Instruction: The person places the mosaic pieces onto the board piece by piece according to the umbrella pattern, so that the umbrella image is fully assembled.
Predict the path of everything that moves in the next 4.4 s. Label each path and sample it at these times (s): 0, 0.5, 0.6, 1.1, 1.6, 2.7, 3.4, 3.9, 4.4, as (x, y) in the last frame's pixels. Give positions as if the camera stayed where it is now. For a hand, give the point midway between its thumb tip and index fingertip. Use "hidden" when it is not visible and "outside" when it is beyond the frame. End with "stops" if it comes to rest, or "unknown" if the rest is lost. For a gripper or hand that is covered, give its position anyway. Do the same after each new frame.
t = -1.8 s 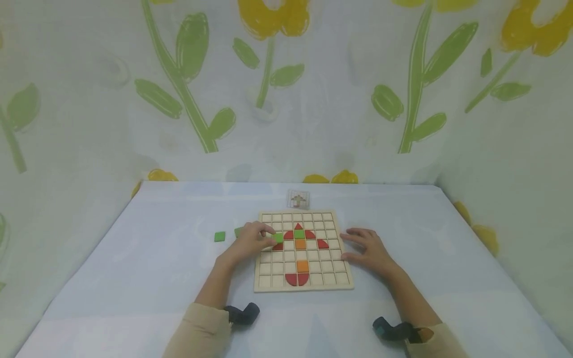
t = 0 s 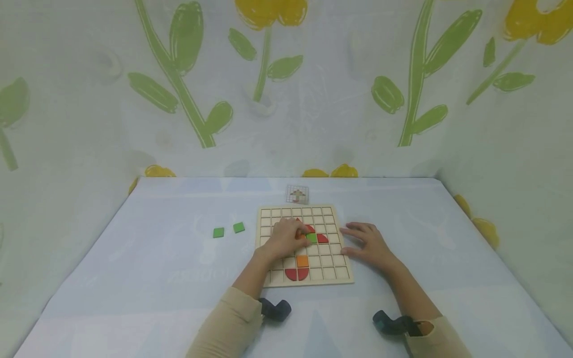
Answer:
green square tile: (238, 227) (238, 227) (238, 227) (238, 227) hidden (239, 227) (245, 230) (253, 230) (262, 230)
left hand: (309, 239) (300, 237) (298, 236) (285, 233) (269, 230) (236, 228) (243, 231) (251, 231) (261, 232)

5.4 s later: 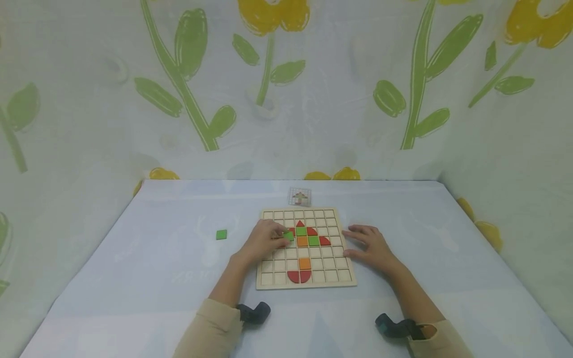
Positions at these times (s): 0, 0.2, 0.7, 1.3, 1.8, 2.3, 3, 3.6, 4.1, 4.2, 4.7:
left hand: (288, 238) (291, 240) (290, 242) (288, 243) (282, 242) (274, 249) (256, 249) (235, 246) (222, 239) (221, 238) (219, 236)

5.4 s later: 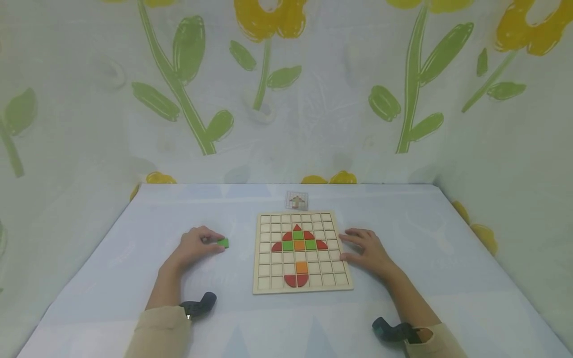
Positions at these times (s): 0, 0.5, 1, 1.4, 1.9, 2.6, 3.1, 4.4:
green square tile: (223, 243) (230, 246) (237, 247) (243, 248) (254, 250) (263, 250) (274, 250) (300, 250)
left hand: (221, 244) (228, 247) (236, 249) (242, 251) (252, 252) (264, 253) (274, 253) (301, 253)

